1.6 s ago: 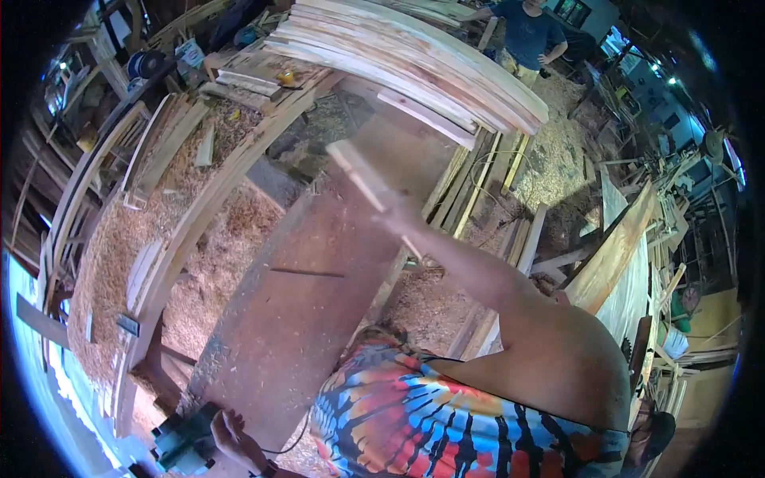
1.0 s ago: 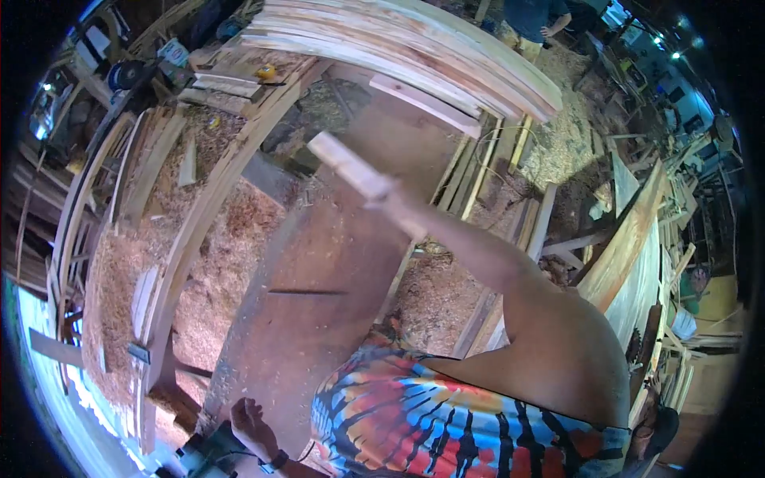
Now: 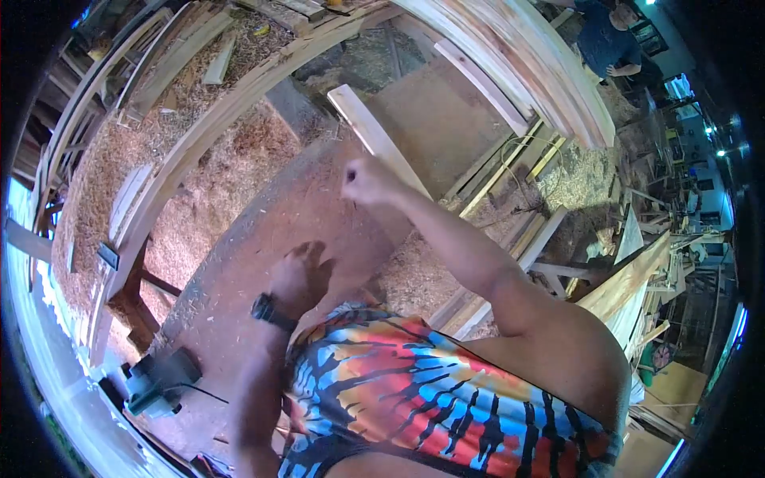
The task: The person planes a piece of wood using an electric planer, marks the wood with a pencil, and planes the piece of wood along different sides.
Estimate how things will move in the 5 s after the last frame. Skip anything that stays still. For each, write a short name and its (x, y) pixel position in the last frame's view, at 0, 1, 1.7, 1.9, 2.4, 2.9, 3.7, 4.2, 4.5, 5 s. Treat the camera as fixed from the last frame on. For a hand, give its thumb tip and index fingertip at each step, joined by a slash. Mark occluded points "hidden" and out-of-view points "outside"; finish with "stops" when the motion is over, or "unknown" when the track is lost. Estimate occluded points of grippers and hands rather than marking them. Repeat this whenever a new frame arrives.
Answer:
short pale wood piece: (377, 141) (377, 141) (423, 108) (458, 84) (468, 79) (468, 87) (468, 87) hidden hidden hidden
dark pencil: (351, 177) (429, 160) (433, 155) (471, 125) (465, 118) (419, 111) (388, 131) hidden hidden hidden
short rectangular wood board: (275, 13) (275, 13) (275, 13) (275, 13) (275, 13) (275, 13) (275, 13) (275, 13) (260, 28) (226, 67)
left hand: (331, 265)/(323, 251) (409, 224)/(414, 201) (318, 269)/(313, 251) (295, 286)/(288, 269) (304, 289)/(296, 275) (294, 284)/(290, 274) (277, 273)/(273, 269) (280, 273)/(274, 272) (281, 273)/(271, 273) (256, 268)/(255, 266)
right hand: (349, 189)/(351, 186) (404, 165)/(406, 164) (434, 144)/(441, 123) (472, 114)/(478, 104) (481, 105)/(479, 102) (436, 110)/(441, 106) (369, 99)/(374, 94) (289, 37)/(292, 20) (246, 38)/(245, 27) (236, 127)/(220, 127)

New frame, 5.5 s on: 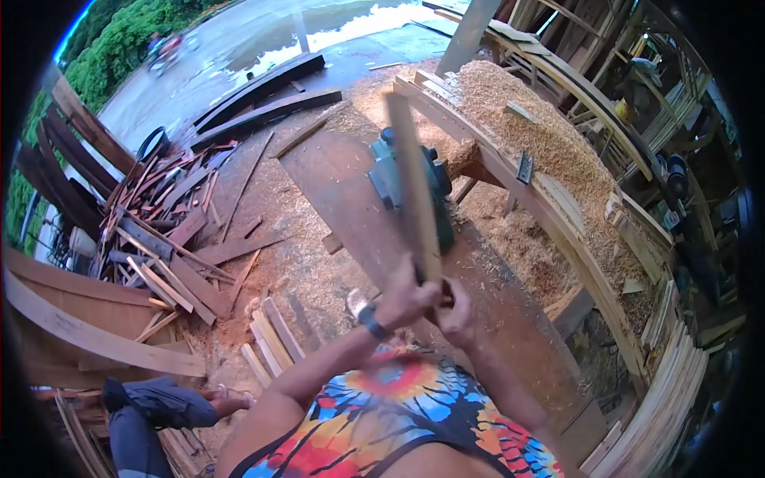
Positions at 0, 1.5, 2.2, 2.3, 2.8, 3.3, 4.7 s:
short rectangular wood board: (415, 197) (308, 132) (323, 167) (326, 172) (312, 178) (307, 180) (301, 140)
left hand: (436, 281)/(423, 258) (285, 141)/(314, 130) (331, 179)/(348, 179) (332, 190)/(349, 192) (300, 203)/(323, 186) (310, 201)/(325, 186) (288, 150)/(306, 136)
right hand: (423, 304)/(434, 281) (401, 167)/(414, 139) (401, 168)/(411, 139) (404, 169)/(413, 140) (401, 167)/(412, 138) (395, 164)/(407, 135) (400, 167)/(413, 139)

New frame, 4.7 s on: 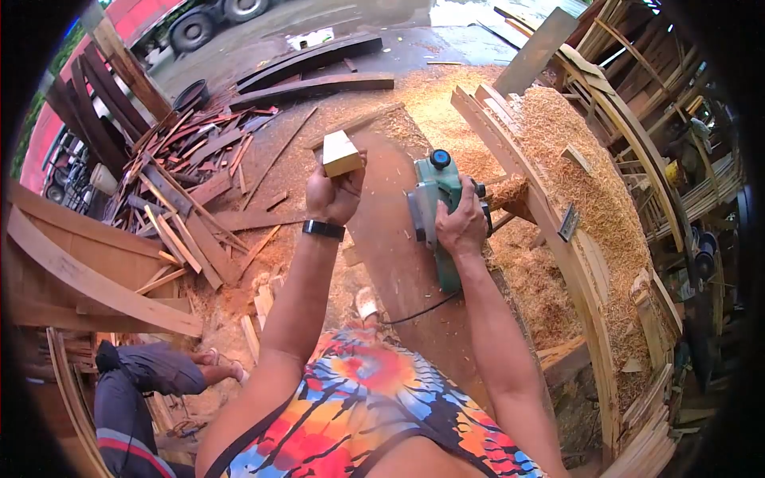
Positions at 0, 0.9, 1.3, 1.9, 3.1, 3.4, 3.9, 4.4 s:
short rectangular wood board: (339, 151) (348, 147) (348, 147) (340, 151) (362, 158) (358, 144) (365, 144) (364, 140)
left hand: (324, 154)/(346, 143) (335, 152)/(355, 141) (329, 148)/(350, 139) (330, 155)/(348, 145) (347, 155)/(363, 159) (320, 143)/(362, 141) (328, 140)/(365, 137) (328, 138)/(366, 134)

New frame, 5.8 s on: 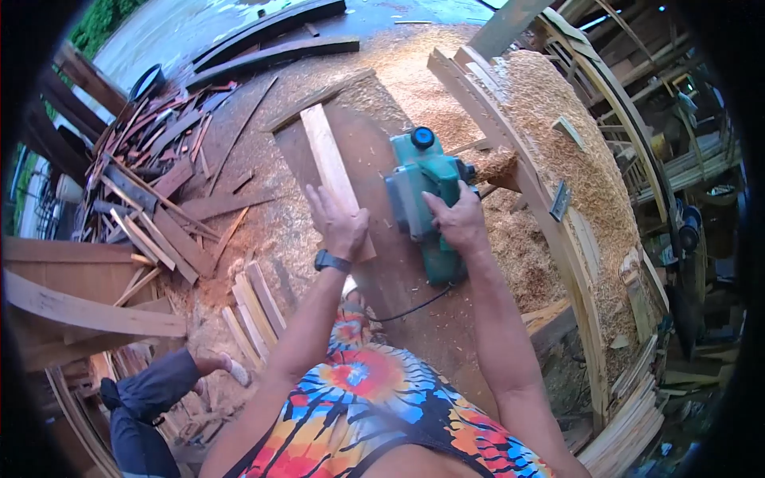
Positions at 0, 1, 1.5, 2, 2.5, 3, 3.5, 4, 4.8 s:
short rectangular wood board: (336, 179) (342, 176) (340, 174) (333, 164) (333, 164) (333, 164) (337, 179) (348, 191) (336, 171)
teal electric planer: (429, 197) (376, 273) (369, 254) (355, 217) (317, 134) (301, 108) (422, 297) (395, 312) (362, 249)
left hand: (360, 211)/(318, 185) (331, 146)/(321, 122) (324, 147)/(321, 125) (270, 136)/(261, 125) (279, 180)/(282, 186) (255, 184)/(260, 188) (347, 228)/(345, 202) (325, 160)/(319, 136) (310, 127)/(309, 106)
right hand: (425, 195)/(440, 184) (370, 316)/(388, 304) (358, 299)/(378, 295) (336, 255)/(358, 256) (300, 156)/(321, 158) (283, 118)/(299, 115) (416, 341)/(429, 324) (385, 356)/(405, 342) (356, 289)/(374, 284)

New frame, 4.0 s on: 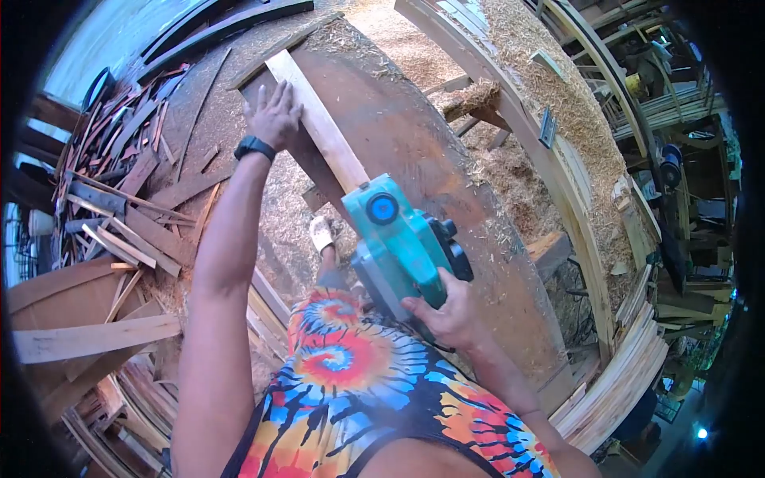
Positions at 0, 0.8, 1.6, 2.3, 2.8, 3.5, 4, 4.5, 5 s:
short rectangular wood board: (327, 134) (313, 113) (280, 54) (280, 54) (312, 117) (321, 105) (311, 71) (307, 67) (295, 73)
teal electric planer: (405, 249) (357, 185) (312, 110) (282, 54) (448, 190) (470, 217) stops
left hand: (299, 107)/(289, 83) (278, 77)/(274, 57) (224, 96)/(214, 89) (226, 112)/(224, 111) (351, 159)/(305, 147) (355, 133)/(335, 108) (337, 82)/(325, 74) (333, 75)/(319, 65) (304, 91)/(300, 81)
right hand: (405, 299)/(420, 281) (359, 229)/(376, 222) (305, 132)/(323, 129) (257, 54)/(276, 46) (456, 202)/(462, 187) (469, 226)/(473, 212) stops

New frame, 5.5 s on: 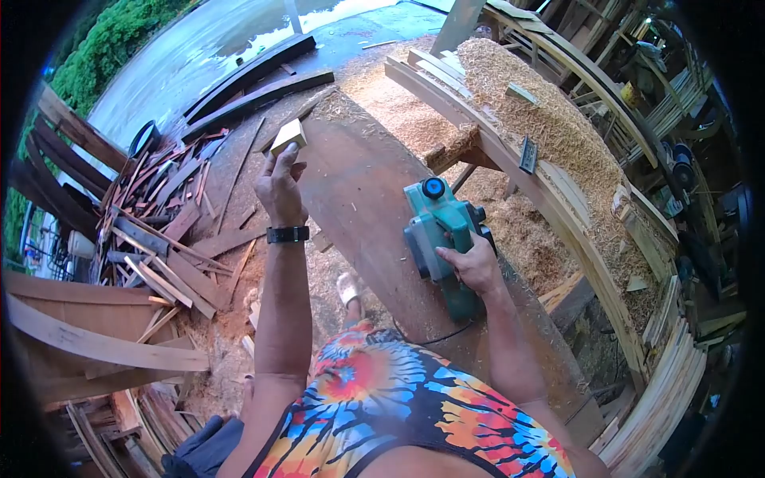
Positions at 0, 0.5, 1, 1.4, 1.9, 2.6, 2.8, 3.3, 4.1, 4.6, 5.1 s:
short rectangular wood board: (288, 136) (289, 136) (322, 173) (329, 177) (329, 177) (329, 177) (329, 177) (329, 177) (329, 177) (329, 177) (335, 174)
teal electric planer: (445, 240) (445, 239) (440, 239) (432, 240) (360, 247) (350, 221) (343, 209) (319, 174) (288, 129) (328, 157) (434, 268)
left hand: (288, 146)/(289, 141) (289, 148)/(290, 144) (353, 223)/(338, 201) (298, 209)/(283, 201) (296, 270)/(294, 271) (303, 250)/(302, 253) (304, 245)/(303, 250) (310, 239)/(308, 244) (275, 227)/(277, 236) (301, 173)/(294, 173) (335, 165)/(310, 145)
right hand: (440, 249)/(447, 237) (440, 250)/(444, 237) (443, 242)/(448, 240) (431, 247)/(439, 244) (365, 277)/(381, 265) (361, 249)/(371, 240) (355, 236)/(365, 229) (327, 190)/(338, 187) (285, 127)/(296, 119) (334, 167)/(346, 152) (440, 298)/(452, 278)

